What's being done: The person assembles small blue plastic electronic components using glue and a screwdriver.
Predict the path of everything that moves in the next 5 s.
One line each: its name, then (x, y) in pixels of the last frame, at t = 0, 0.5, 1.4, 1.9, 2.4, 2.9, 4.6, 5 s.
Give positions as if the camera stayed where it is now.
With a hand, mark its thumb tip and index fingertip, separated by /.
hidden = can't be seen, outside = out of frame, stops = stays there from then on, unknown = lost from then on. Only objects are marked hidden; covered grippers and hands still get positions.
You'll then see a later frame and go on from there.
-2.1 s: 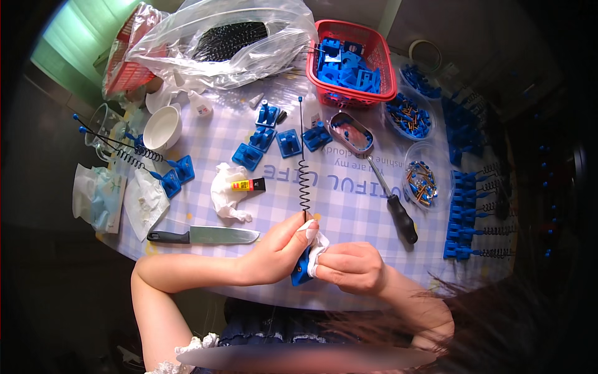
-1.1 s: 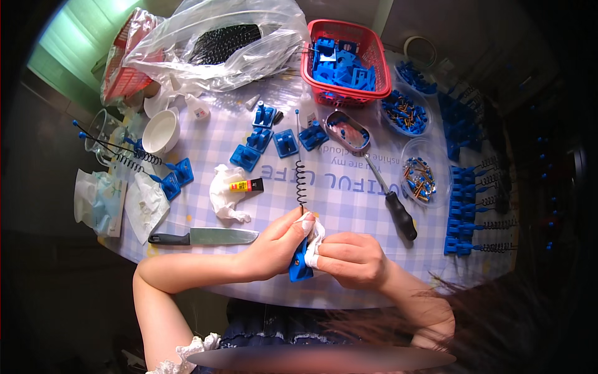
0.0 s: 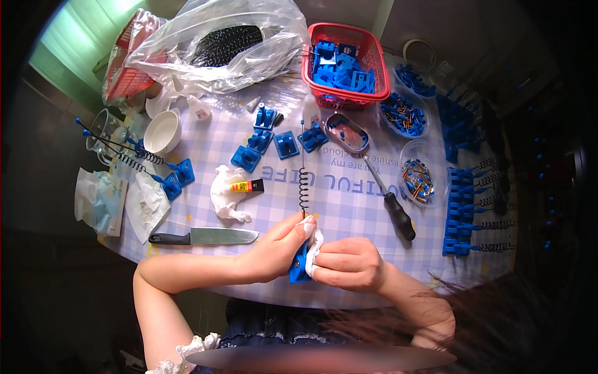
crumpled white wiping tissue: (314, 249) (318, 237) (316, 249) (316, 248) (315, 252) (317, 247) (315, 253) (319, 250)
right hand: (322, 270)/(318, 271) (325, 254)/(320, 249) (325, 269)/(317, 268) (325, 267)/(318, 265) (327, 268)/(318, 271) (326, 266)/(320, 260) (320, 266)/(320, 259) (318, 264)/(325, 258)

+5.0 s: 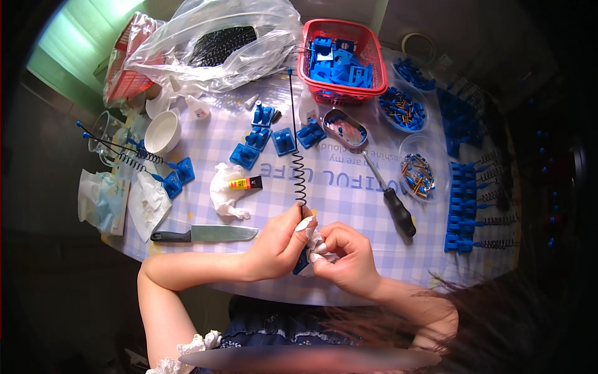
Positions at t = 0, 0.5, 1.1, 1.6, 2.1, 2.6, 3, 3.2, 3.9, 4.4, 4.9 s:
blue base with black coiled antenna: (301, 262) (303, 261) (305, 262) (301, 255) (304, 262) (302, 266) (303, 256) (301, 257) (229, 199) (254, 242) (288, 224)
crumpled white wiping tissue: (318, 247) (320, 244) (321, 240) (319, 249) (319, 241) (317, 247) (323, 254) (326, 255) (314, 241) (299, 272) (299, 272)
left hand: (314, 224)/(309, 224) (314, 226)/(311, 224) (317, 227)/(314, 226) (305, 211)/(310, 221) (318, 226)/(315, 225) (316, 222)/(313, 229) (306, 211)/(315, 222) (300, 209)/(319, 216) (206, 177)/(220, 179) (226, 218)/(245, 214) (270, 205)/(275, 204)
right hand: (316, 260)/(323, 255) (315, 258)/(325, 252) (317, 254)/(325, 247) (320, 257)/(321, 242) (313, 255)/(316, 244) (316, 258)/(320, 247) (328, 241)/(324, 232) (332, 242)/(328, 229) (332, 229)/(332, 213) (300, 258)/(307, 221) (291, 239)/(303, 218)

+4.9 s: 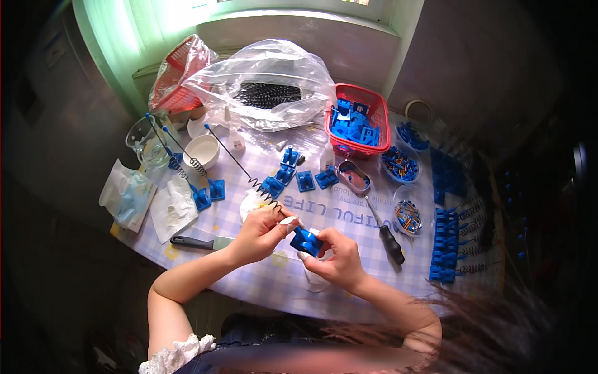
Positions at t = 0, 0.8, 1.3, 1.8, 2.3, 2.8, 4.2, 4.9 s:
blue base with black coiled antenna: (306, 241) (243, 174) stops
crumpled white wiping tissue: (316, 279) (316, 279) (316, 279) (316, 279) (320, 262) (320, 258) (293, 253) (293, 253)
blue plastic base with swivel peg: (271, 188) (271, 188) (271, 188) (271, 188) (271, 188) (271, 188) (326, 236) (334, 246)
left hand: (295, 224)/(298, 226) (239, 167)/(232, 173) (236, 170)/(230, 173) (245, 184)/(234, 187) (261, 210)/(262, 200) (261, 219)/(271, 209) (315, 224)/(318, 226) (322, 238)/(323, 243)
right hand: (305, 257)/(317, 241) (303, 258)/(306, 234) (310, 256)/(309, 239) (320, 253)/(321, 236) (336, 279)/(328, 263) (330, 274)/(329, 270) (325, 261)/(338, 227) (327, 259)/(329, 236)

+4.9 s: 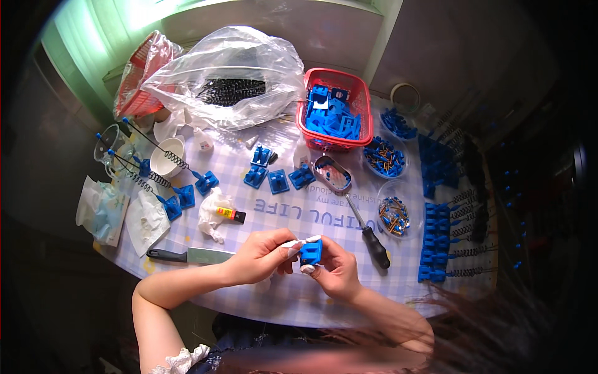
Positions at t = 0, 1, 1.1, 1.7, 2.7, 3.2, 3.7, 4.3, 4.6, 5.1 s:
blue plastic base with swivel peg: (310, 252) (276, 234) (266, 233) (259, 241) (254, 238) (252, 241) (251, 238) (249, 238) (249, 237) (239, 222)
black-handled screwdriver: (369, 234) (369, 234) (369, 234) (364, 234) (317, 258) (316, 259) (314, 261) (306, 261) (304, 260) (334, 227)
left hand: (296, 248)/(298, 251) (271, 243)/(269, 228) (266, 245)/(261, 229) (262, 246)/(265, 226) (253, 222)/(261, 227) (253, 229)/(259, 233) (256, 228)/(260, 232) (256, 228)/(259, 235) (254, 231)/(257, 230) (234, 211)/(243, 212)
right hand: (303, 269)/(305, 242) (340, 244)/(345, 225) (347, 246)/(355, 226) (367, 253)/(377, 244) (339, 267)/(327, 262) (340, 271)/(330, 262) (338, 269)/(324, 264) (324, 268)/(312, 264) (315, 272)/(310, 259) (343, 250)/(336, 229)

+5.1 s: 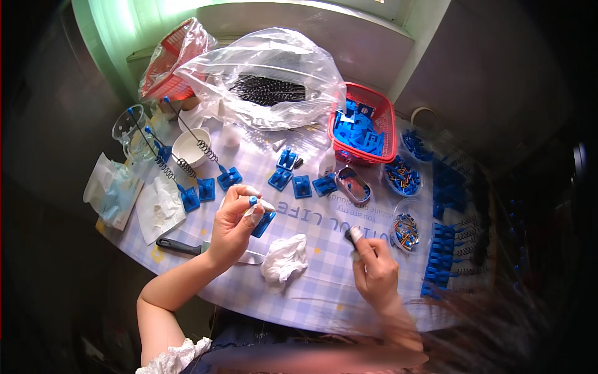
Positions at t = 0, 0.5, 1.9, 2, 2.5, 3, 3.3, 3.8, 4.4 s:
blue plastic base with swivel peg: (262, 221) (279, 239) (308, 268) (309, 268) (325, 248) (331, 244) stops
black-handled screwdriver: (352, 236) (377, 225) (371, 226) stops
left hand: (261, 210)/(268, 211) (273, 227)/(279, 226) (297, 273)/(304, 257) (297, 274)/(304, 257) (239, 201)/(234, 186) (297, 240)/(301, 228) (315, 239)/(326, 229) (307, 247)/(319, 238) (305, 250)/(314, 239)
right hand: (357, 258)/(354, 237) (374, 252)/(377, 231) (314, 277)/(317, 258) (314, 277)/(318, 259) (326, 260)/(332, 239) (331, 255)/(339, 242) stops

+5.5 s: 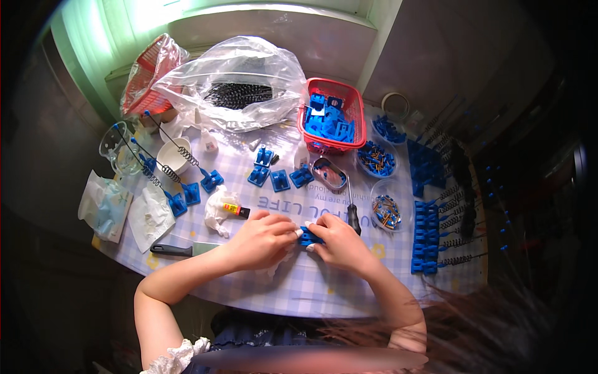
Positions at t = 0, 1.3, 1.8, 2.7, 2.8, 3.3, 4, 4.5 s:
blue plate with round metal disc: hidden hidden hidden hidden (312, 122) (342, 154) (318, 225) (310, 231)
small translucent glue bottle: (302, 155) (302, 155) (302, 155) (302, 155) (302, 155) (302, 155) (298, 151) (289, 161)
left hand: (282, 250)/(296, 238) (281, 252)/(279, 245) (279, 251)/(286, 236) (276, 233)/(280, 220) (275, 233)/(280, 220) (258, 203)/(260, 189) (299, 158)/(292, 150) (289, 169)/(283, 158)
right hand: (314, 246)/(312, 228) (311, 248)/(305, 231) (313, 245)/(311, 222) (317, 128)/(315, 119) (319, 128)/(317, 120) (356, 157)/(352, 147) (324, 242)/(321, 223) (319, 244)/(324, 220)

